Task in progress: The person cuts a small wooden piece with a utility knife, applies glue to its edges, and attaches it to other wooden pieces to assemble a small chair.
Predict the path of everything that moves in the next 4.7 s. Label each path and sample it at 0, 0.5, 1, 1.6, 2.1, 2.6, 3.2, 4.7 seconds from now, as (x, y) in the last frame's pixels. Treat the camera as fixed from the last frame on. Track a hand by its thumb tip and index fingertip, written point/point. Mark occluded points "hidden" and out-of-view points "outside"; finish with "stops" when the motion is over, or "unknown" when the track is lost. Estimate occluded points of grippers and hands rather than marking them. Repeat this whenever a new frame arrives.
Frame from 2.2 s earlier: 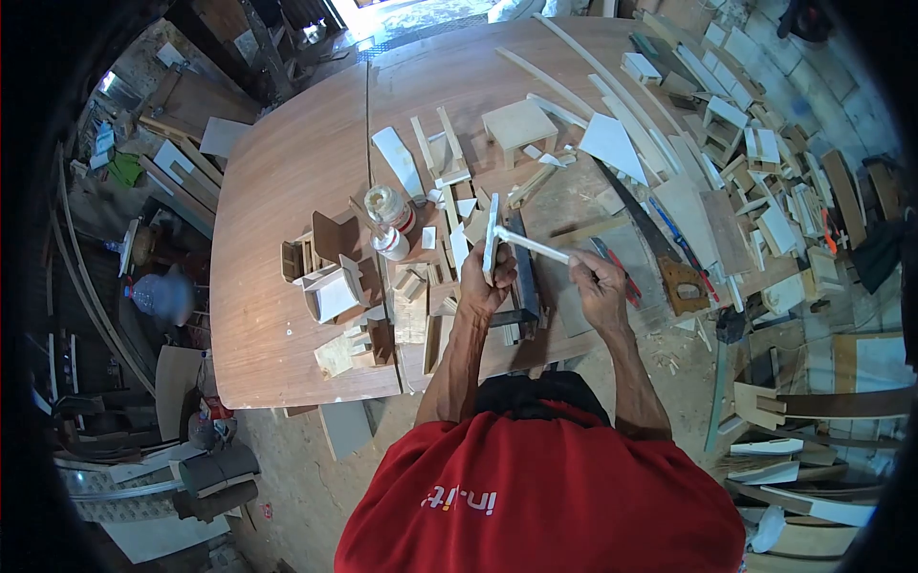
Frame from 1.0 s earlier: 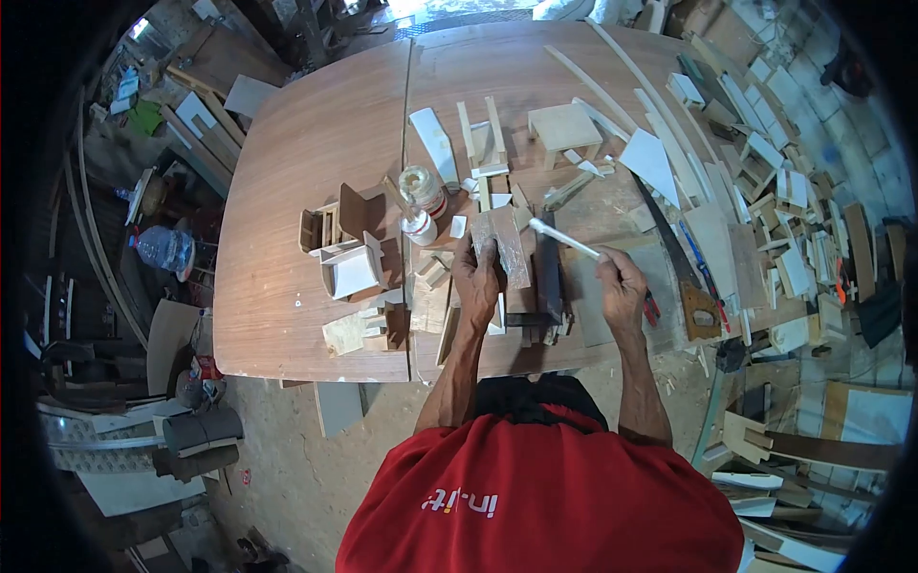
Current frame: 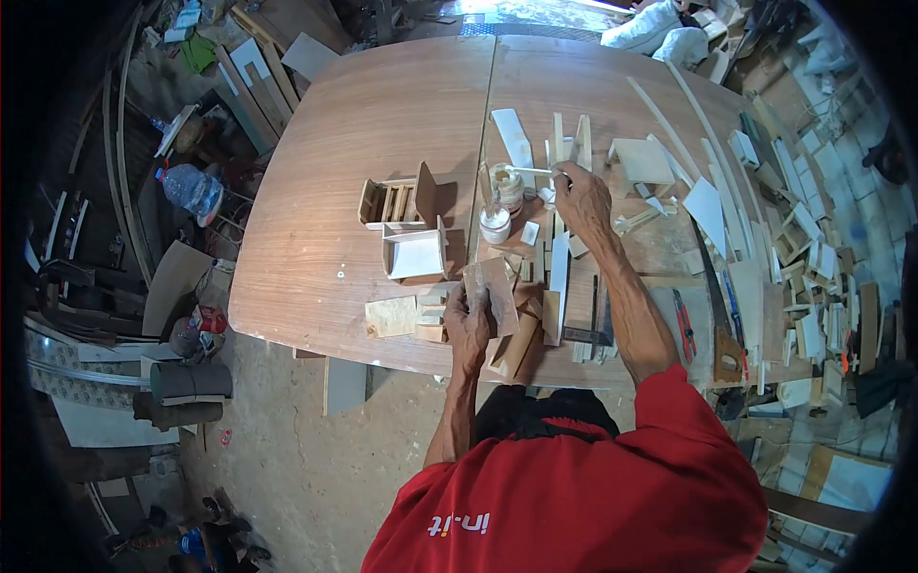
small rectangular plywood panel: (491, 297) (488, 301) (486, 306) (561, 265) (639, 158) (650, 136) (644, 132) (653, 126)
white glue brush: (534, 170) (514, 167) (503, 175) hidden hidden hidden hidden hidden
left hand: (483, 288)/(481, 282) (480, 290)/(481, 285) (475, 298)/(474, 291) (560, 263)/(553, 241) (630, 161)/(630, 149) (640, 132)/(641, 128) (645, 124)/(637, 113) (648, 119)/(641, 117)
right hand: (560, 171)/(559, 168) (535, 162)/(536, 159) (524, 172)/(509, 142) (611, 199)/(612, 186) (684, 250)/(679, 257) (691, 285)/(683, 284) (699, 277)/(691, 275) (688, 248)/(681, 247)

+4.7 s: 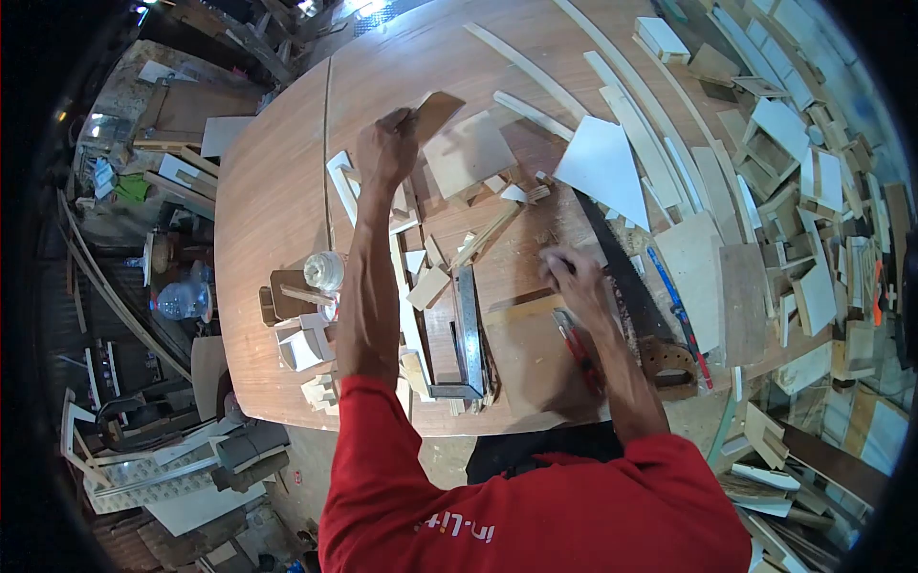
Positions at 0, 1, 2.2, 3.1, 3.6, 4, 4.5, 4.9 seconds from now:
small rectangular plywood panel: (435, 115) (393, 350) (485, 371) (585, 315) (565, 320) (562, 308) (561, 303) (563, 312)
small wooden chair seat with legs: (469, 155) (504, 292) (569, 345) (571, 351) (571, 351) (569, 348) (567, 344) (567, 352)
left hand: (414, 117)/(412, 115) (375, 366)/(371, 359) (461, 385)/(458, 368) (566, 322)/(570, 302) (528, 332)/(520, 291) (515, 349)/(492, 309) (520, 339)/(503, 305) (517, 337)/(520, 319)
right hand: (551, 259)/(545, 257) (546, 341)/(533, 345) (589, 375)/(580, 369) (625, 407)/(613, 407) (628, 349)/(638, 322) (622, 327)/(626, 295) (615, 330)/(613, 302) (617, 330)/(614, 302)

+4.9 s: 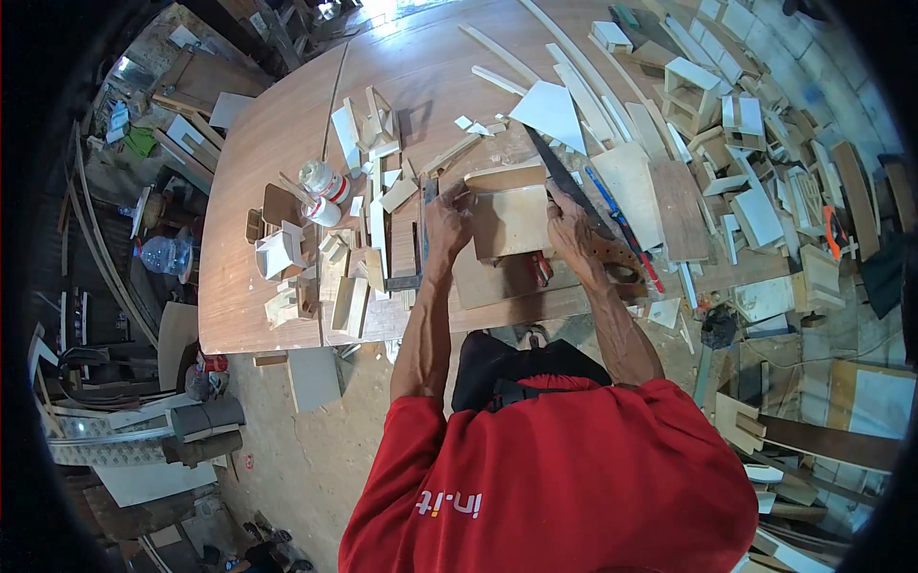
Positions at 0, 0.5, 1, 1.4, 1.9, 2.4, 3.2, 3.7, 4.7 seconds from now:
right hand: (554, 203)/(550, 182) (552, 204)/(549, 184) (552, 203)/(549, 181) (552, 205)/(549, 183) (550, 203)/(549, 182) (552, 203)/(549, 181) (551, 203)/(549, 182) (555, 190)/(552, 175) (547, 183)/(547, 173)

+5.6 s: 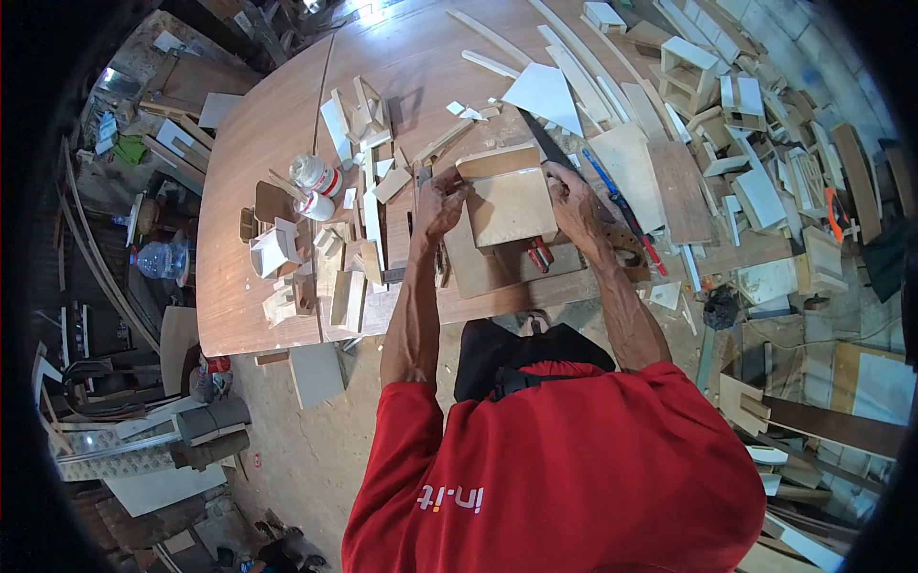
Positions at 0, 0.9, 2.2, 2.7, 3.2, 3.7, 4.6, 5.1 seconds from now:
left hand: (468, 188)/(472, 177) (468, 198)/(471, 174) (467, 185)/(473, 181) (472, 189)/(471, 168) (478, 136)/(481, 133) (490, 146)/(503, 145) (490, 154)/(499, 152) (491, 154)/(497, 153)
right hand: (556, 179)/(550, 165) (550, 184)/(547, 166) (550, 185)/(546, 165) (551, 186)/(550, 165) (538, 203)/(551, 173) (534, 207)/(550, 177) (543, 190)/(551, 170) (539, 190)/(549, 168)

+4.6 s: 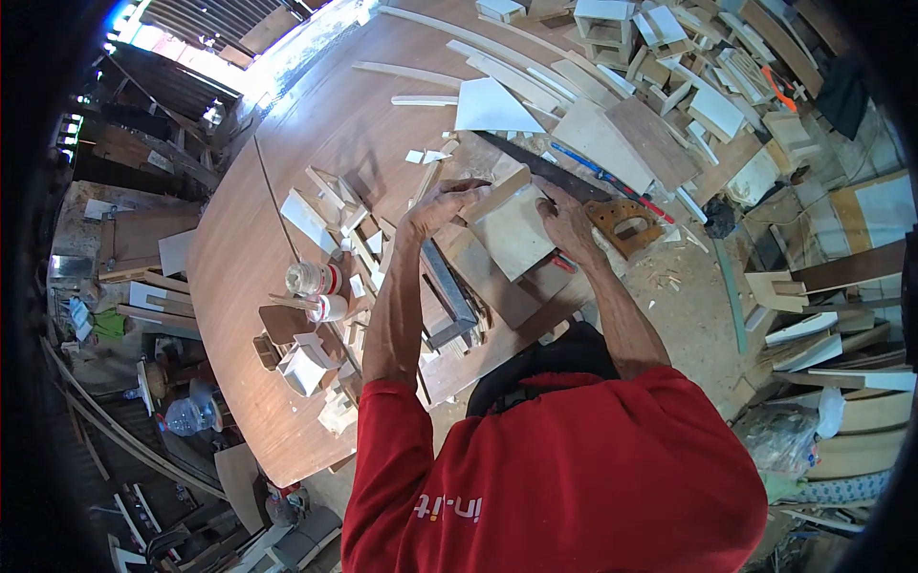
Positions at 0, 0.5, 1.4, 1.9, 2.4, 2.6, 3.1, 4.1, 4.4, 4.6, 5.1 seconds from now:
right hand: (542, 201)/(539, 179) (539, 203)/(537, 177) (533, 210)/(533, 190) (504, 232)/(512, 208) (476, 264)/(471, 237) (526, 232)/(525, 201) (545, 201)/(550, 159) (550, 203)/(545, 166) (549, 202)/(542, 170) (549, 203)/(546, 167) (559, 193)/(561, 161)

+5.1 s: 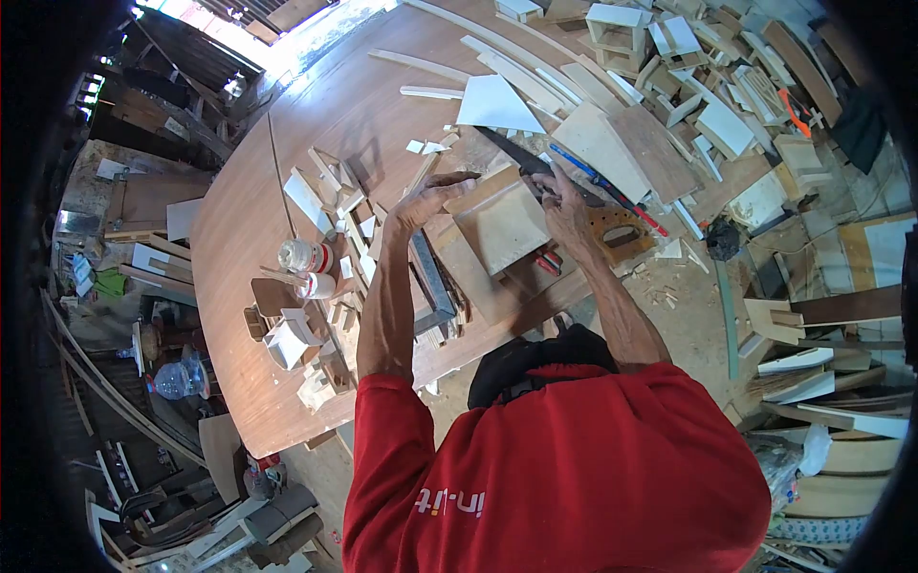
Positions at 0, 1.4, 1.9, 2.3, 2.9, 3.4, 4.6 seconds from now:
left hand: (471, 182)/(472, 179) (471, 177)/(475, 181) (472, 177)/(475, 178) (471, 178)/(475, 179) (468, 178)/(471, 179) (462, 177)/(468, 177) (458, 223)/(461, 207)

